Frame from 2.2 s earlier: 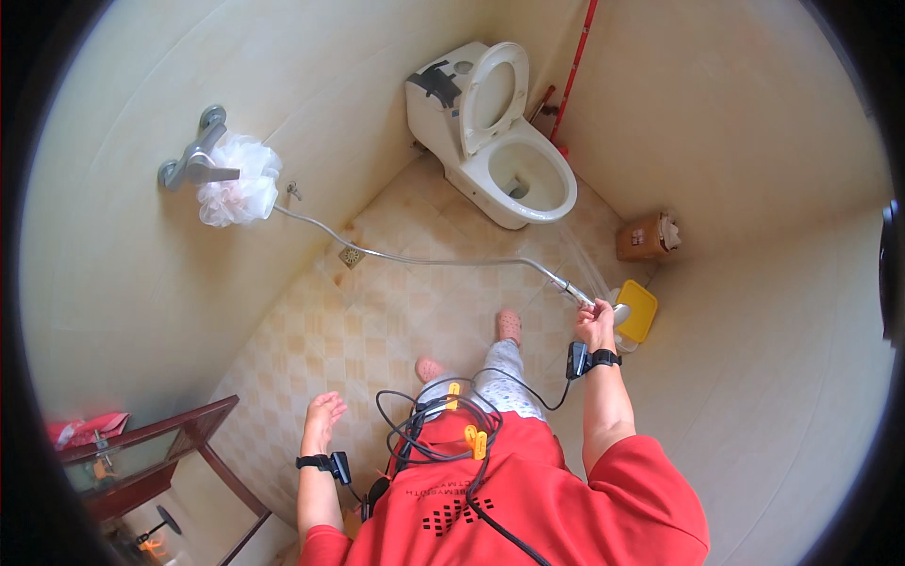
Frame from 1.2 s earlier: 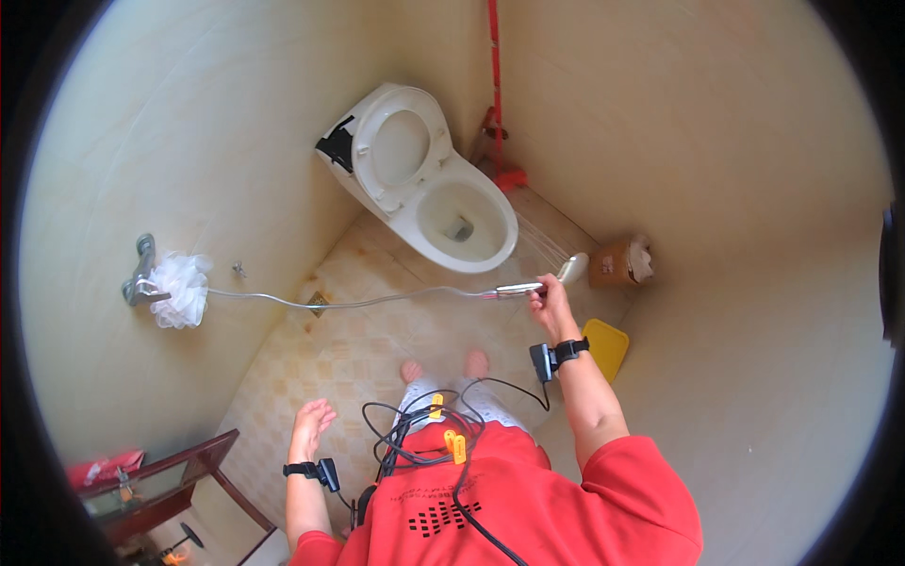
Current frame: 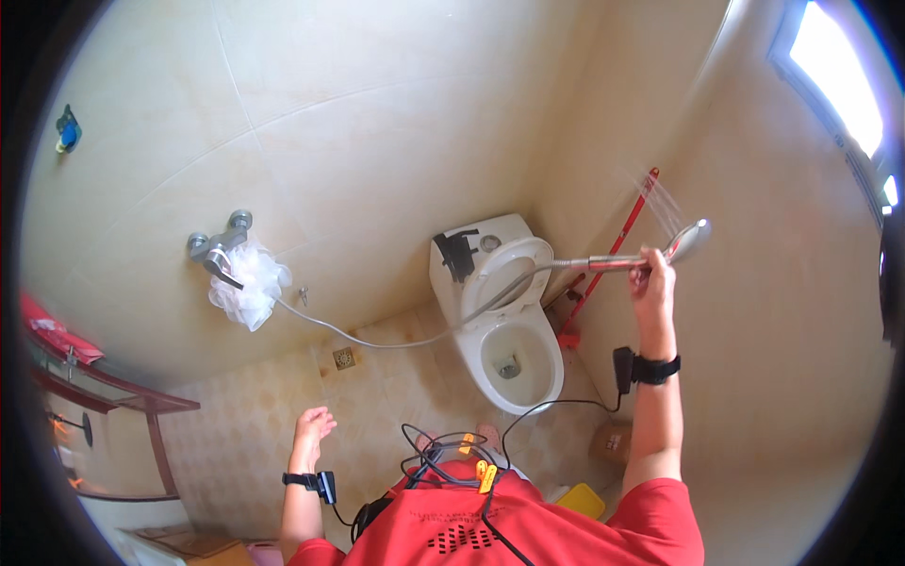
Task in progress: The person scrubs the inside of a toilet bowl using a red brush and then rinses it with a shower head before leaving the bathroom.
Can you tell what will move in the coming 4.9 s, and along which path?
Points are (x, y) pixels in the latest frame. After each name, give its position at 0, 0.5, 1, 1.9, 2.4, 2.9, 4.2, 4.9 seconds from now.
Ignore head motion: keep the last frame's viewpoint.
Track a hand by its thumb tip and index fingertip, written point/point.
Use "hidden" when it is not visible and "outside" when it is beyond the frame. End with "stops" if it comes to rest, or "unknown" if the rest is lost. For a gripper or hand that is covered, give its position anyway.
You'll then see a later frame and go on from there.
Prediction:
chrome handheld shower head: (673, 249) (747, 114) (767, 105) (807, 171) (783, 227) (736, 267) (760, 215) (691, 216)
left hand: (325, 410)/(326, 404) (326, 434)/(325, 430) (328, 425)/(327, 420) (335, 430)/(334, 426) (335, 436)/(336, 434) (337, 436)/(336, 433) (339, 444)/(340, 443) (342, 454)/(342, 451)
right hand: (651, 245)/(649, 256) (717, 108)/(718, 115) (744, 106)/(743, 112) (784, 153)/(782, 161) (765, 210)/(761, 216) (720, 256)/(717, 262) (736, 202)/(734, 207) (663, 219)/(668, 223)

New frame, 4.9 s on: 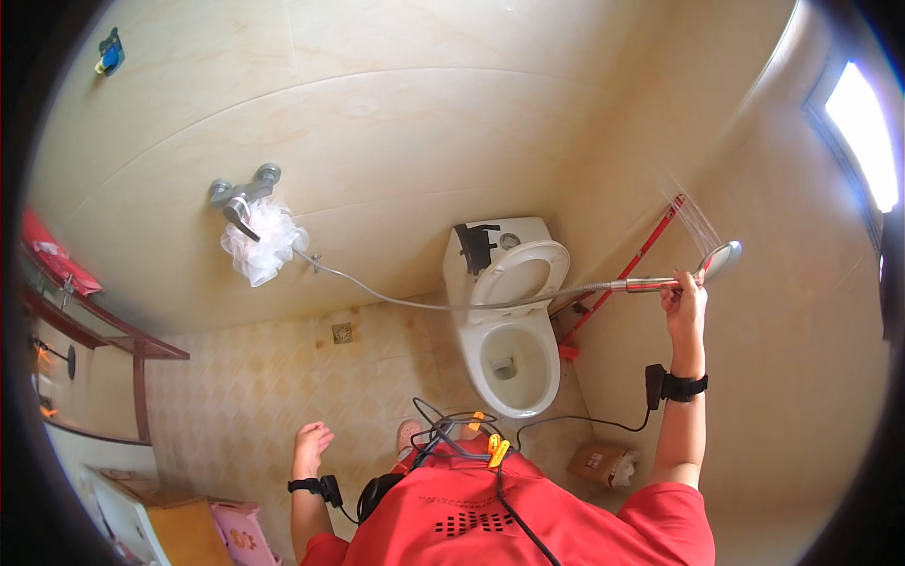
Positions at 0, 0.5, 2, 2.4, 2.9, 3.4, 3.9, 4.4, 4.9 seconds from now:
chrome handheld shower head: (706, 270) (723, 260) (565, 99) (555, 183) (649, 260) (639, 333) (609, 332) (592, 343) (613, 335)
left hand: (321, 423)/(321, 419) (320, 419)/(321, 416) (322, 438)/(324, 437) (321, 449)/(321, 446) (320, 446)/(320, 442) (320, 443)/(320, 440) (323, 435)/(322, 432) (391, 353)/(391, 347) (408, 359)/(407, 354)
right hand: (679, 267)/(682, 272) (695, 253)/(697, 257) (527, 121)/(530, 127) (526, 203)/(528, 203) (623, 256)/(621, 264) (619, 325)/(618, 331) (589, 332)/(587, 338) (569, 348)/(571, 349) (586, 339)/(592, 343)

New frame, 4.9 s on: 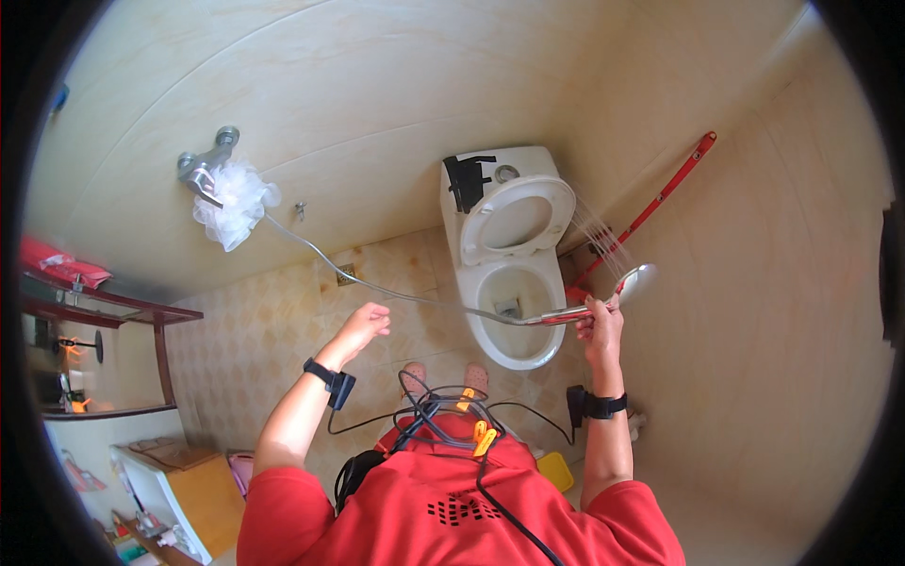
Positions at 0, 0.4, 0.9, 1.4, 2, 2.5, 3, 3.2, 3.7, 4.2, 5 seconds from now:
chrome handheld shower head: (622, 291) (578, 266) (584, 250) (623, 273) (624, 203) (611, 202) (609, 223) (579, 229) (483, 262) (386, 225) (414, 202)
left hand: (385, 315)/(386, 308) (313, 356)/(310, 349) (219, 268)/(215, 260) (222, 207)/(219, 202) (216, 205)/(221, 213) (217, 204)/(224, 210) (223, 198)/(230, 202) (235, 218)/(238, 214) (264, 287)/(265, 280) (364, 283)/(363, 263) (398, 244)/(386, 241)
right hand: (590, 295)/(597, 300) (549, 279)/(556, 279) (552, 260)/(559, 263) (594, 267)/(597, 277) (597, 201)/(598, 211) (581, 198)/(584, 206) (581, 221)/(585, 232) (549, 238)/(553, 245) (464, 278)/(469, 282) (365, 245)/(375, 250) (520, 227)/(524, 216)

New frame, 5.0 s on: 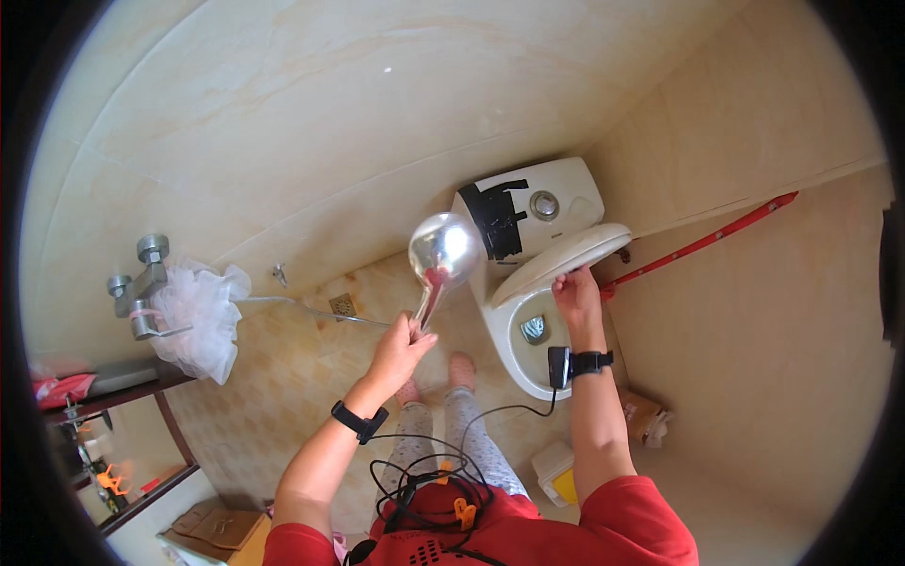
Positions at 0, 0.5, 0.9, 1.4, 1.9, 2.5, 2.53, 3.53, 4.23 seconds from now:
chrome handheld shower head: (438, 269) (474, 253) (468, 242) (479, 246) (531, 281) (511, 263) (509, 264) (483, 243) (478, 258)
white toilet seat: (564, 267) (571, 296) (565, 274) (568, 283) hidden hidden hidden hidden (563, 268)
white toilet lid: (561, 258) (561, 258) (561, 258) (564, 275) (578, 316) (570, 326) (569, 327) (578, 296) (561, 258)
left hand: (431, 333)/(414, 330) (456, 319)/(439, 317) (459, 311)/(441, 311) (465, 319)/(447, 316) (494, 349)/(484, 340) (481, 345)/(473, 336) (480, 345)/(472, 336) (474, 332)/(462, 331) (473, 345)/(460, 350)
right hand: (569, 271)/(571, 255) (584, 305)/(581, 291) (585, 265)/(583, 266) (558, 275)/(560, 280) (579, 352)/(581, 349) (579, 375)/(580, 369) (579, 379)/(579, 372) (569, 311)/(568, 311) (532, 318)/(535, 305)

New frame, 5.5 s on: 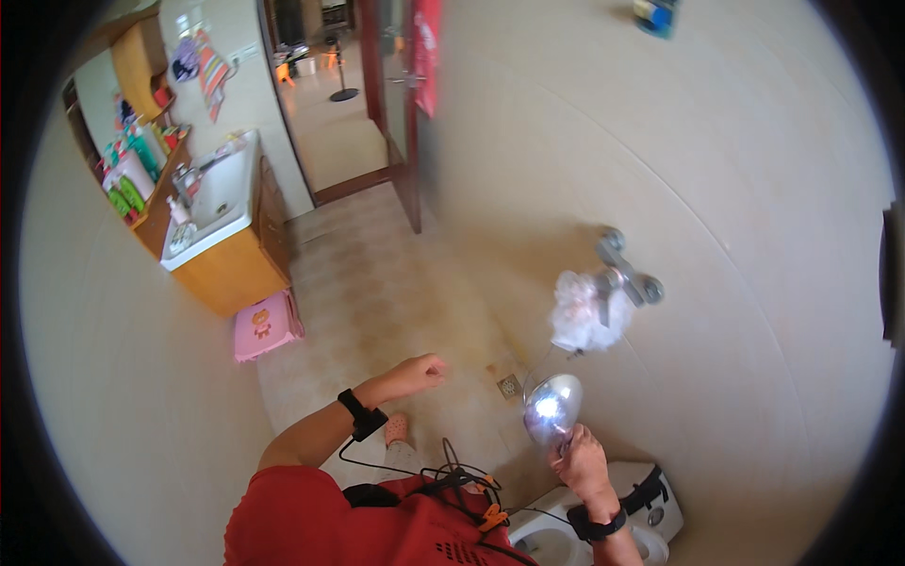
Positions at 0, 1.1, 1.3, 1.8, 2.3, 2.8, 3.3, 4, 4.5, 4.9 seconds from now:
chrome handheld shower head: (554, 420) outside outside outside outside hidden hidden hidden hidden hidden
left hand: (442, 376)/(443, 364) (287, 342)/(285, 332) (276, 352)/(278, 349) (290, 350)/(291, 347) (292, 356)/(292, 353) (296, 354)/(295, 352) (303, 341)/(302, 338) (275, 316)/(275, 315) (269, 251)/(272, 252) (283, 194)/(286, 197)
right hand: (558, 440)/(569, 433) outside outside outside outside unknown

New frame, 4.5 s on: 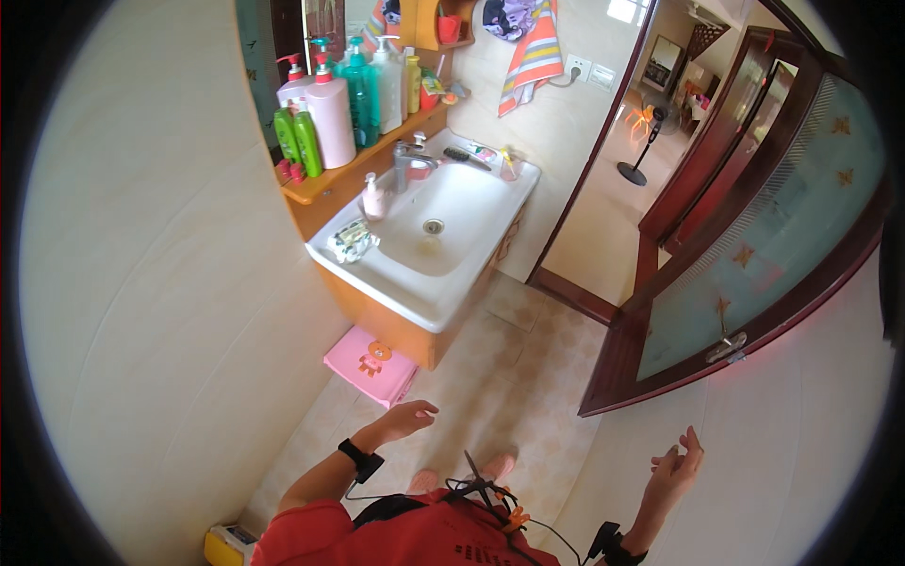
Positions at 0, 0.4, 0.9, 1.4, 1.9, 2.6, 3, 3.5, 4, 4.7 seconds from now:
left hand: (429, 416)/(433, 407) (507, 354)/(507, 351) (552, 268)/(551, 269) (578, 227)/(576, 231) (619, 193)/(617, 196) (618, 149)/(616, 152) (622, 144)/(620, 147) (623, 127)/(621, 130) (608, 115)/(606, 119) (598, 99)/(596, 102)
right hand: (674, 449)/(690, 425) (687, 350)/(694, 328) (678, 256)/(678, 244) (678, 218)/(677, 209) (683, 177)/(680, 170) (684, 161)/(683, 158) (684, 164)/(683, 162) (666, 147)/(664, 146) (649, 131)/(647, 133) (628, 106)/(625, 108)

